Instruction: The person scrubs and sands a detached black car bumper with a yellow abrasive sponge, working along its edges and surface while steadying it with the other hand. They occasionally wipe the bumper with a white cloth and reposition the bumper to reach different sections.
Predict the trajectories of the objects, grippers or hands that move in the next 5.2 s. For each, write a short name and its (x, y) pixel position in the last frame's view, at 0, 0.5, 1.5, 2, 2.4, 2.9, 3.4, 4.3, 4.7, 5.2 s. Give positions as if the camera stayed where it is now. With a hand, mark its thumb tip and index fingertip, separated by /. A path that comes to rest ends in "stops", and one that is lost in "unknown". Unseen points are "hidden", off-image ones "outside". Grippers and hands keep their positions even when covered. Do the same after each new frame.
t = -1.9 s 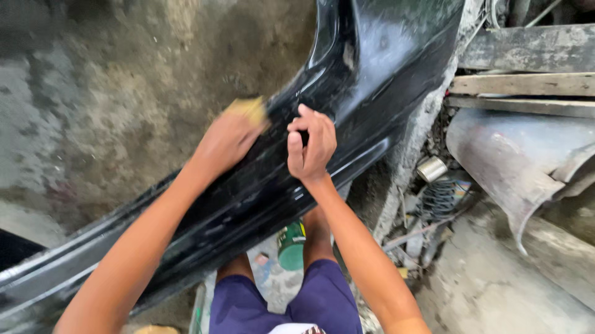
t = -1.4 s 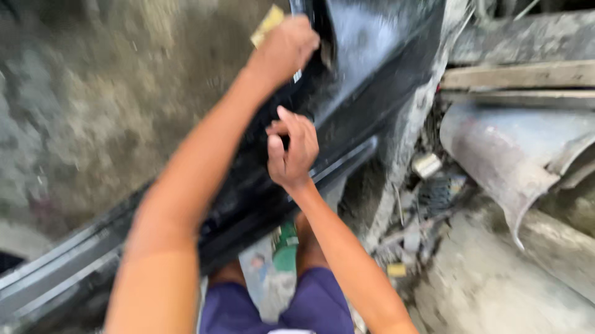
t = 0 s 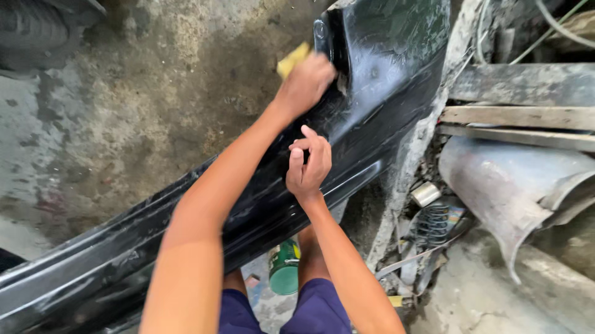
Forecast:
yellow and black sandpaper piece: (294, 60) (255, 96) (186, 159) (27, 241) (203, 151) (184, 183) (189, 179) (177, 171) (179, 173) hidden
white cloth: hidden hidden hidden hidden hidden hidden hidden (316, 294) (305, 240) (278, 264)
left hand: (333, 75)/(330, 74) (191, 184)/(191, 179) (233, 157)/(231, 154) (75, 235)/(71, 232) (245, 162)/(242, 161) (201, 198)/(196, 197) (188, 191)/(179, 187) (200, 176)/(197, 167) (205, 175)/(201, 171) (197, 184)/(193, 187)
right hand: (295, 145)/(301, 129) (297, 145)/(299, 127) (308, 137)/(309, 122) (312, 130)/(312, 117) (312, 127)/(312, 115) (308, 136)/(308, 123) (276, 222)/(279, 221) (335, 301)/(316, 290) (325, 223)/(311, 225) (277, 250)/(279, 249)

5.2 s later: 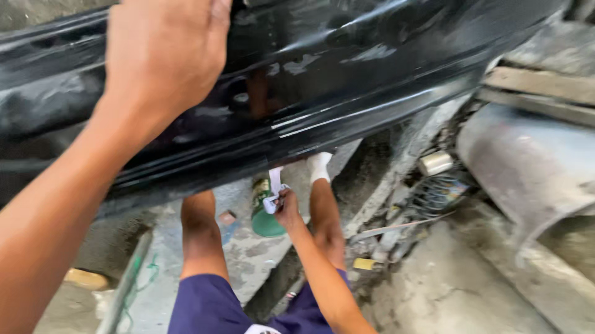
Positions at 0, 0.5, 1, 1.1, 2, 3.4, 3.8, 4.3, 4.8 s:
yellow and black sandpaper piece: hidden hidden hidden hidden outside outside (182, 17) (159, 23) (158, 25)
white cloth: (274, 198) (271, 186) (268, 180) (269, 181) (284, 193) outside (346, 81) hidden hidden
left hand: (219, 4)/(205, 17) (204, 38)/(201, 47) (185, 28)/(186, 31) (190, 25)/(189, 25) outside (229, 25)/(185, 14) (215, 30)/(178, 14) (189, 51)/(154, 33) (187, 63)/(154, 38)
right hand: (276, 182)/(278, 181) (276, 166)/(275, 165) (275, 156)/(269, 155) (273, 153)/(267, 152) (271, 181)/(277, 176) outside (365, 52)/(370, 43) (268, 146)/(272, 146) (304, 177)/(309, 181)

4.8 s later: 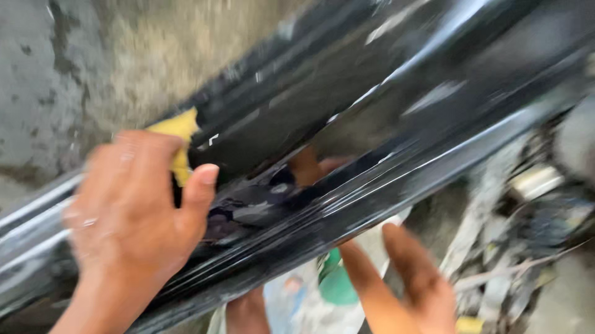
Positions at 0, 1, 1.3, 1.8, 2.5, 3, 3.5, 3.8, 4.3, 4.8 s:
yellow and black sandpaper piece: (177, 137) (197, 103) (199, 102) (211, 126) (190, 126) (175, 95) (200, 65) (192, 68) (217, 77) (141, 156)
white cloth: hidden outside outside (364, 242) (340, 239) (328, 237) (255, 142) (190, 65) (159, 40) outside
left hand: (210, 166)/(175, 150) (256, 112)/(229, 107) (255, 111)/(230, 108) (255, 130)/(198, 95) (190, 159)/(158, 135) (161, 98)/(150, 88) (183, 76)/(192, 14) (186, 72)/(187, 12) (220, 85)/(221, 40) (185, 174)/(164, 153)
right hand: (368, 232)/(374, 235) outside outside (360, 226)/(356, 216) (370, 234)/(375, 229) (316, 230)/(322, 234) (249, 84)/(261, 82) outside outside outside

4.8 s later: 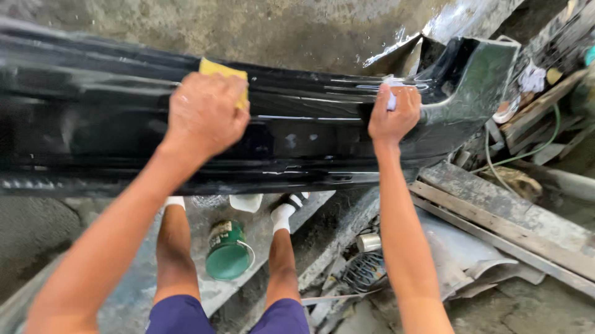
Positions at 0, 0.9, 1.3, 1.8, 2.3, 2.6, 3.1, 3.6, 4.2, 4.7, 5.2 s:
yellow and black sandpaper piece: (224, 79) (95, 45) (274, 71) (346, 76) (177, 60) (266, 72) (265, 74) (259, 73) (247, 61) (243, 58) (260, 64)
white cloth: (393, 93) (383, 94) (383, 94) (390, 93) (389, 93) (391, 93) (390, 93) (344, 178) hidden hidden (371, 202)
left hand: (243, 107)/(237, 87) (180, 76)/(120, 61) (309, 106)/(274, 86) (359, 118)/(343, 94) (213, 113)/(198, 76) (294, 127)/(268, 85) (291, 120)/(268, 94) (283, 117)/(263, 92) (248, 109)/(243, 74) (236, 100)/(233, 68) (276, 110)/(261, 80)
right hand: (385, 85)/(388, 96) (370, 93)/(373, 100) (371, 91)/(374, 97) (377, 91)/(377, 97) (378, 91)/(377, 96) (377, 90)/(376, 95) (387, 82)/(385, 94) (357, 170)/(355, 169) (248, 184)/(248, 188) (247, 180)/(248, 183) (374, 190)/(374, 201)

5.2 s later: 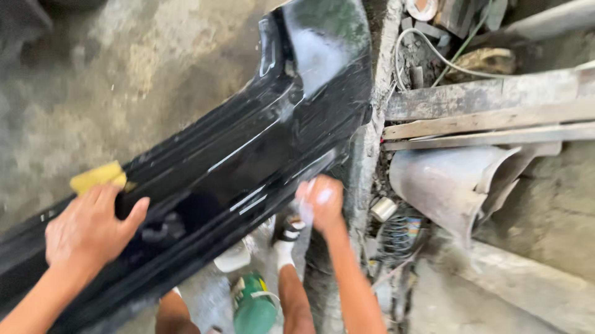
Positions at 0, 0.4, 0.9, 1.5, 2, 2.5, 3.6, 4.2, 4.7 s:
yellow and black sandpaper piece: (99, 179) (108, 177) (107, 177) (104, 180) (109, 170) (119, 173) (96, 195) (108, 193) (115, 187)
white cloth: (308, 204) (354, 116) (340, 102) (246, 279) (254, 270) (262, 260) outside (261, 42) (162, 163)
left hand: (144, 202)/(118, 186) (158, 198)/(130, 187) (159, 196)/(130, 187) (145, 204)/(122, 192) (117, 213)/(104, 184) (155, 197)/(133, 179) (126, 225)/(103, 209) (136, 225)/(117, 206) (156, 211)/(130, 198)
right hand: (303, 192)/(311, 201) (352, 93)/(361, 102) (346, 77)/(360, 84) (239, 261)/(239, 253) (218, 232)/(218, 231) (257, 244)/(252, 248) (316, 16)/(313, 3) (272, 58)/(260, 43) (174, 171)/(158, 166)

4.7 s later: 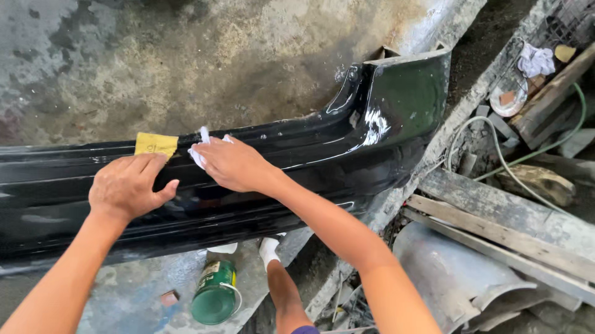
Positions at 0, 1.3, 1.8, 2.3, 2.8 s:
yellow and black sandpaper piece: (156, 146) outside outside outside outside
white cloth: (204, 148) outside (92, 217) outside outside
left hand: (179, 181)/(164, 160) outside outside outside outside
right hand: (210, 161)/(200, 149) outside (110, 228)/(76, 229) outside outside

